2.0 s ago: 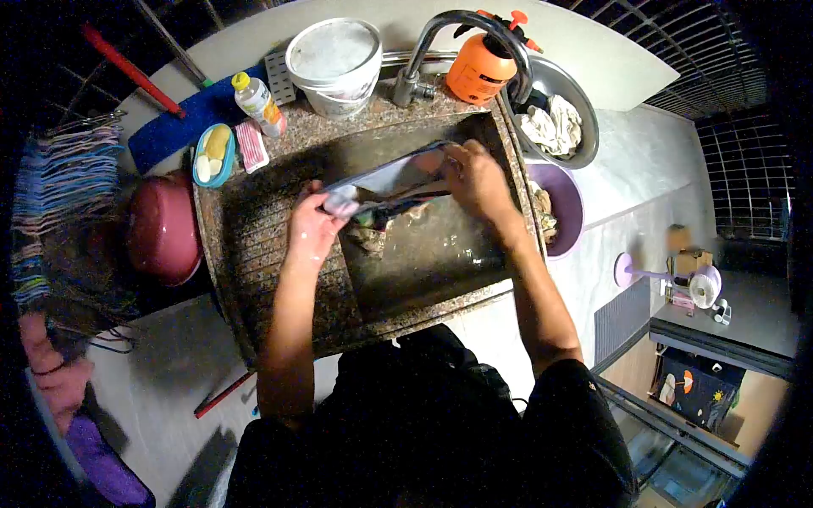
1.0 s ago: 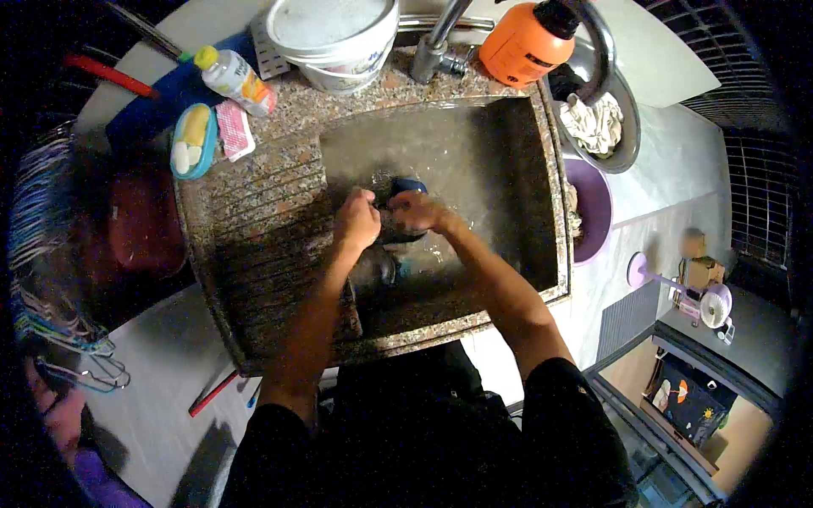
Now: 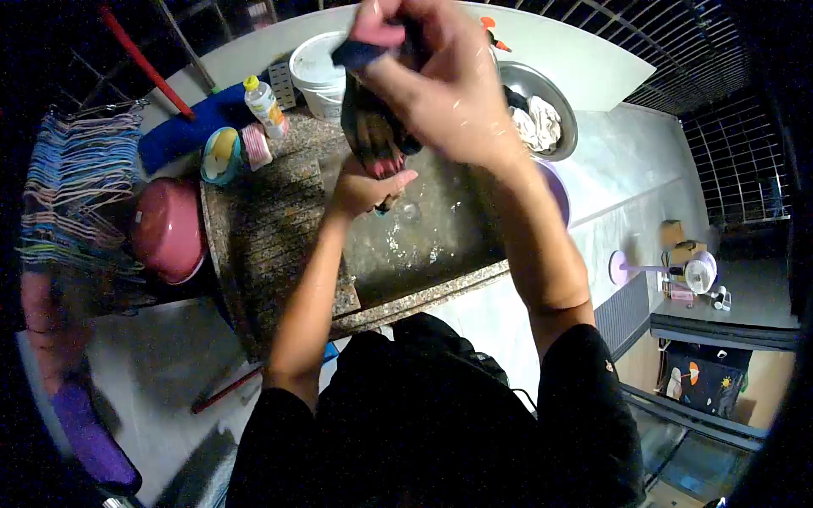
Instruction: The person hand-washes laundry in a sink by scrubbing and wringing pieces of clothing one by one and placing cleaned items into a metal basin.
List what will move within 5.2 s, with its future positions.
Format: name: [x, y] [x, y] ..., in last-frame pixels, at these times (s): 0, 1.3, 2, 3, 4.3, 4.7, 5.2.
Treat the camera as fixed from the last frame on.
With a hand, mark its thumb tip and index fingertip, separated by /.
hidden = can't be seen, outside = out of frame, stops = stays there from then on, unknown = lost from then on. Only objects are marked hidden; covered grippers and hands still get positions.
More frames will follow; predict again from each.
navy, pink, green and beige garment: [377, 114] [363, 189] [292, 265] [286, 232] [352, 208] [380, 218] [370, 207]
left hand: [412, 183]/[398, 161] [368, 189]/[358, 180] [285, 269]/[271, 248] [282, 240]/[278, 233] [345, 200]/[342, 190] [370, 212]/[362, 199] [359, 201]/[373, 203]
right hand: [362, 58]/[363, 33] [391, 194]/[365, 207] [306, 275]/[290, 254] [287, 244]/[283, 231] [359, 198]/[359, 187] [383, 220]/[396, 213] [374, 174]/[362, 182]

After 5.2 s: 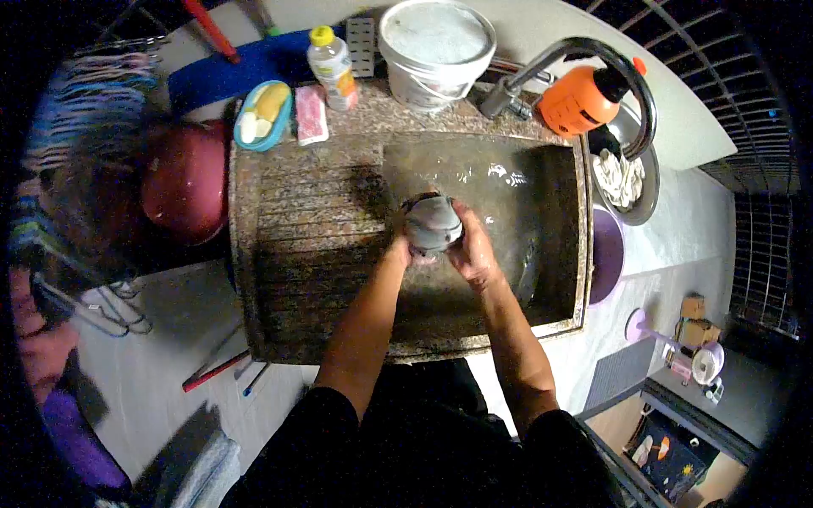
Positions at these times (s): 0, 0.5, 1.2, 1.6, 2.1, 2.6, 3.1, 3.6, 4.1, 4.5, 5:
navy, pink, green and beige garment: [432, 225] [326, 235] [326, 252] [337, 239] [349, 247] [424, 219] [425, 234] [410, 231] [350, 269] [342, 257] [338, 276]
left hand: [417, 206]/[432, 211] [306, 209]/[320, 210] [300, 242]/[297, 237] [318, 227]/[307, 225] [312, 234]/[310, 232] [412, 221]/[412, 201] [428, 230]/[411, 209] [403, 202]/[422, 208] [320, 271]/[316, 247] [313, 233]/[311, 229] [317, 283]/[312, 275]
right hand: [457, 202]/[437, 203] [344, 246]/[345, 233] [307, 238]/[313, 230] [307, 221]/[318, 214] [320, 243]/[325, 231] [418, 216]/[436, 200] [431, 240]/[450, 212] [424, 234]/[416, 217] [346, 287]/[355, 251] [315, 250]/[323, 237] [334, 299]/[324, 277]

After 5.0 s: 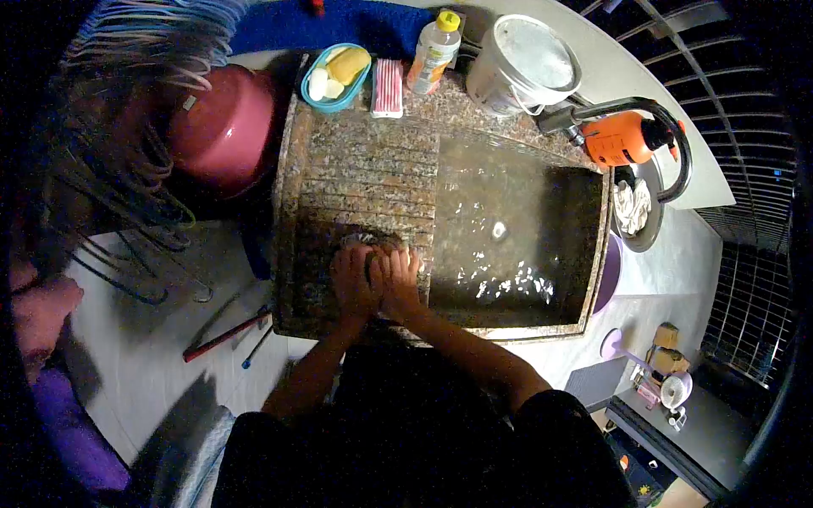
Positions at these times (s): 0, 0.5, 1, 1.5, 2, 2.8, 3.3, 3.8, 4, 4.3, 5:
navy, pink, green and beige garment: [375, 254] [376, 247] [376, 240] [459, 250] [644, 208] [633, 205] stops
green and cream patterned garment: hidden hidden hidden [586, 284] [586, 284] [599, 280] [655, 276] [495, 232] [488, 228] [469, 240] [473, 234]
left hand: [374, 259]/[368, 251] [367, 225]/[364, 227] [365, 235]/[359, 234] [490, 247]/[490, 227] [547, 272]/[548, 267] [581, 313]/[578, 282] [588, 273]/[587, 262] [461, 218]/[449, 204] [461, 231]/[448, 218] [448, 250]/[434, 234] [444, 220]/[438, 232]
right hand: [378, 277]/[374, 254] [375, 247]/[379, 234] [370, 246]/[380, 227] [502, 256]/[496, 250] [673, 232]/[670, 224] [581, 281]/[587, 276] [641, 293]/[634, 291] [521, 249]/[529, 250] [492, 248]/[509, 230] [472, 255]/[479, 245] [491, 244]/[495, 243]

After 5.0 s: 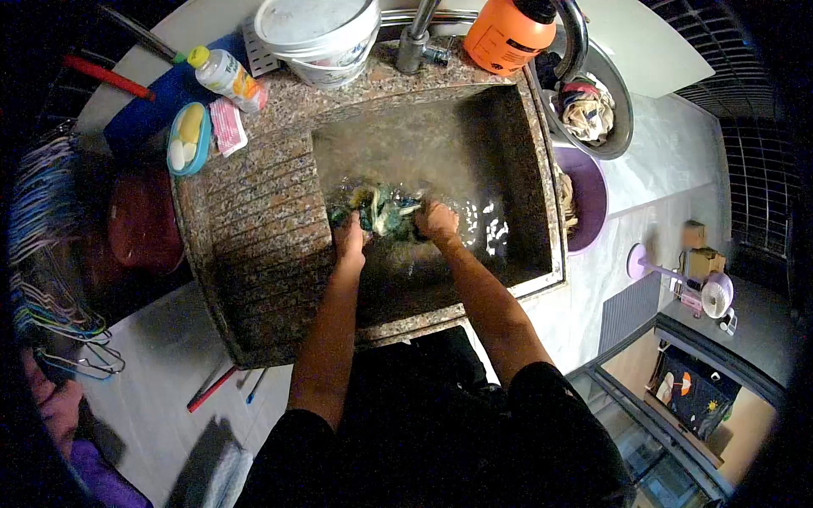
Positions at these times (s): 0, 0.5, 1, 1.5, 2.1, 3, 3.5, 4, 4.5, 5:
green and cream patterned garment: [385, 213] [373, 236] [379, 210] [390, 221] [428, 332] [415, 224] [412, 221] [412, 230] stops
left hand: [356, 210]/[360, 222] [361, 212]/[386, 208] [370, 202]/[356, 208] [361, 198]/[353, 188] [333, 215]/[306, 174] [402, 263]/[383, 252] [386, 260]/[378, 259] [422, 265]/[411, 263] [411, 245]/[405, 239] [407, 217]/[400, 203]
right hand: [418, 214]/[426, 210] [353, 290]/[348, 269] [391, 217]/[395, 197] [432, 226]/[442, 209] [517, 215]/[544, 211] [441, 259]/[442, 253] [431, 254]/[439, 250] [450, 235]/[447, 236] [466, 209]/[466, 210] [416, 228]/[421, 210]

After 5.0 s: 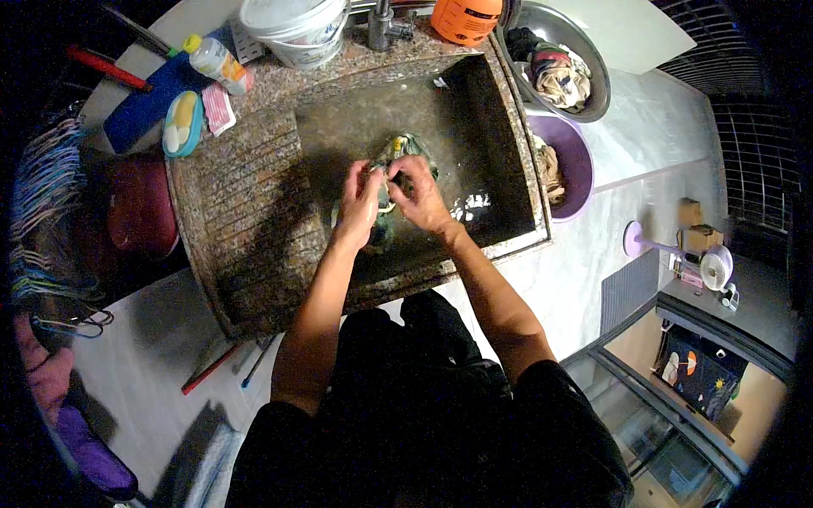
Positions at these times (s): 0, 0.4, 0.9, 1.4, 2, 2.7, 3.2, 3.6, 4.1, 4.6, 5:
green and cream patterned garment: [389, 178] [374, 177] [304, 87] [364, 162] [367, 198] [228, 271] [334, 61] [357, 180] [365, 199] [348, 175] [273, 219]
left hand: [379, 170]/[374, 161] [331, 146]/[324, 128] [137, 48]/[170, 36] [359, 184]/[338, 160] [349, 208]/[347, 212] unknown
right hand: [392, 185]/[395, 168] [434, 160]/[412, 136] [525, 61]/[497, 70] [373, 181]/[384, 146] [386, 189]/[387, 181] unknown

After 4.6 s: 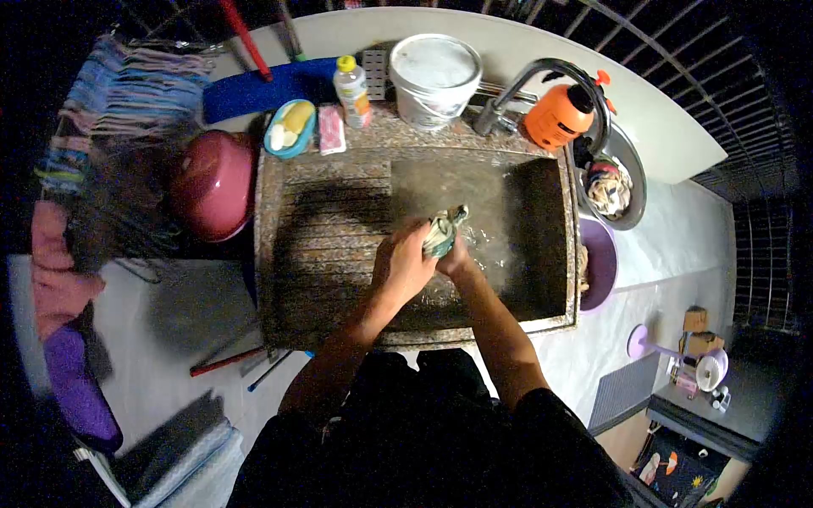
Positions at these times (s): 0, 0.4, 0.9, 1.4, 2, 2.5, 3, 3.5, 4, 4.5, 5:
green and cream patterned garment: [441, 234] [351, 248] [340, 251] [338, 251] [336, 253] [335, 253] [341, 250] [431, 231] [431, 258] [433, 202] [332, 244]
left hand: [434, 257]/[426, 224] [354, 297]/[324, 276] [354, 275]/[319, 258] [351, 274]/[321, 257] [349, 273]/[323, 257] [349, 274]/[323, 259] [355, 278]/[329, 260] [408, 253]/[404, 235] [415, 270]/[414, 270] [428, 195]/[436, 196] [326, 231]/[312, 217]
right hand: [452, 215]/[423, 218] [348, 203]/[356, 198] [320, 210]/[333, 203] [319, 225]/[327, 215] [313, 219]/[324, 215] [310, 216]/[322, 212] [318, 226]/[325, 218] [448, 189]/[446, 195] [436, 227]/[444, 231] [448, 181]/[436, 188] [337, 290]/[336, 286]

